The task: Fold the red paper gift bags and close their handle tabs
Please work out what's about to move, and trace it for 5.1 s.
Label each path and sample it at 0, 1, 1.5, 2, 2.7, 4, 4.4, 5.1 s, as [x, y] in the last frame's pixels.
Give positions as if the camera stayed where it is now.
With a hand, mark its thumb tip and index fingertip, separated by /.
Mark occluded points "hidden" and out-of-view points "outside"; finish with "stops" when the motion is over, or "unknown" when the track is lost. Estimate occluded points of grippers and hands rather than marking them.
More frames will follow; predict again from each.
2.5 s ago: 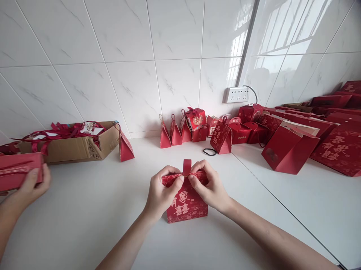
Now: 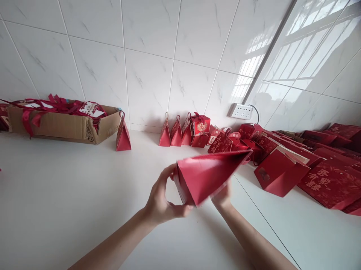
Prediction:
red gift bag with gold characters and ribbon tab: [205, 175] [203, 176] [210, 185] [200, 180] [201, 179] [205, 174] [188, 168] [185, 199]
left hand: [191, 199]/[179, 164] [194, 210]/[184, 163] [189, 220]/[191, 176] [179, 202]/[181, 168] [190, 210]/[177, 164] [171, 174]/[180, 159] [165, 160]/[171, 162] [178, 178]/[180, 180]
right hand: [222, 164]/[213, 160] [195, 174]/[195, 175] [192, 177]/[193, 182] [201, 165]/[197, 168] [212, 161]/[207, 156] [218, 169]/[224, 161] [211, 167]/[216, 159] [197, 179]/[197, 183]

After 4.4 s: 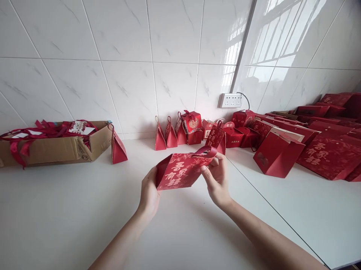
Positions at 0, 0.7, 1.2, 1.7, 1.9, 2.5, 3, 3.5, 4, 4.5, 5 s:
red gift bag with gold characters and ribbon tab: [182, 170] [181, 203] [182, 205] [182, 205] [182, 205] [182, 206] stops
left hand: [159, 166]/[166, 166] [172, 183]/[173, 185] [177, 184]/[186, 184] [175, 185]/[188, 180] [175, 183]/[187, 179] [175, 183]/[187, 179] stops
right hand: [203, 165]/[207, 156] [190, 180]/[190, 184] [188, 183]/[191, 188] stops

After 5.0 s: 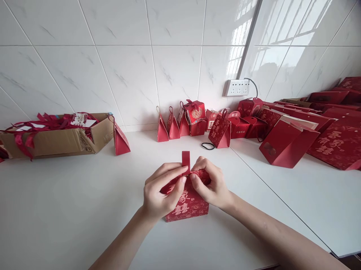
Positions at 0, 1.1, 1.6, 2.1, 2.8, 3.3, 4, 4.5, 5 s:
red gift bag with gold characters and ribbon tab: [186, 197] [186, 197] [186, 197] [186, 199] [187, 198] [188, 191] [199, 159] [190, 153] [185, 154]
left hand: [181, 174]/[191, 169] [180, 174]/[191, 170] [180, 176]/[191, 169] [179, 176]/[192, 170] [179, 175]/[190, 171] [176, 172]/[167, 147] [185, 179]/[182, 156] [179, 169]/[171, 153] [172, 161]/[165, 147]
right hand: [192, 174]/[195, 178] [193, 175]/[196, 178] [192, 175]/[195, 179] [192, 175]/[195, 179] [191, 176]/[195, 179] [196, 161]/[198, 165] [220, 143]/[217, 143] [214, 142]/[211, 149] [206, 145]/[206, 153]

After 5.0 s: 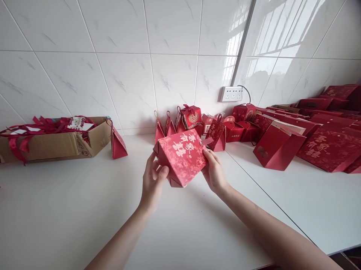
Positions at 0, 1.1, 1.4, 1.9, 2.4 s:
red gift bag with gold characters and ribbon tab: [182, 157] [192, 171] [194, 173] [195, 179] [202, 180]
left hand: [169, 164]/[162, 151] [176, 175]/[168, 165] [179, 179]/[171, 167] [181, 180]/[171, 156] [185, 191]/[180, 168]
right hand: [202, 149]/[202, 157] [188, 157]/[185, 168] [183, 163]/[175, 179] unknown

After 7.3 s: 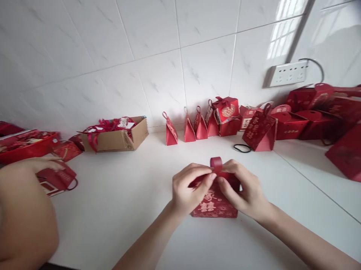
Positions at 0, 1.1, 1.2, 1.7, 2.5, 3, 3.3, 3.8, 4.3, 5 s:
red gift bag with gold characters and ribbon tab: [214, 196] [220, 197] stops
left hand: [214, 174]/[215, 176] [214, 178]/[223, 177] [215, 179]/[225, 177] stops
right hand: [221, 179]/[219, 180] [224, 179]/[223, 183] [225, 180]/[225, 184] [225, 178]/[226, 185] [227, 180]/[228, 187] stops

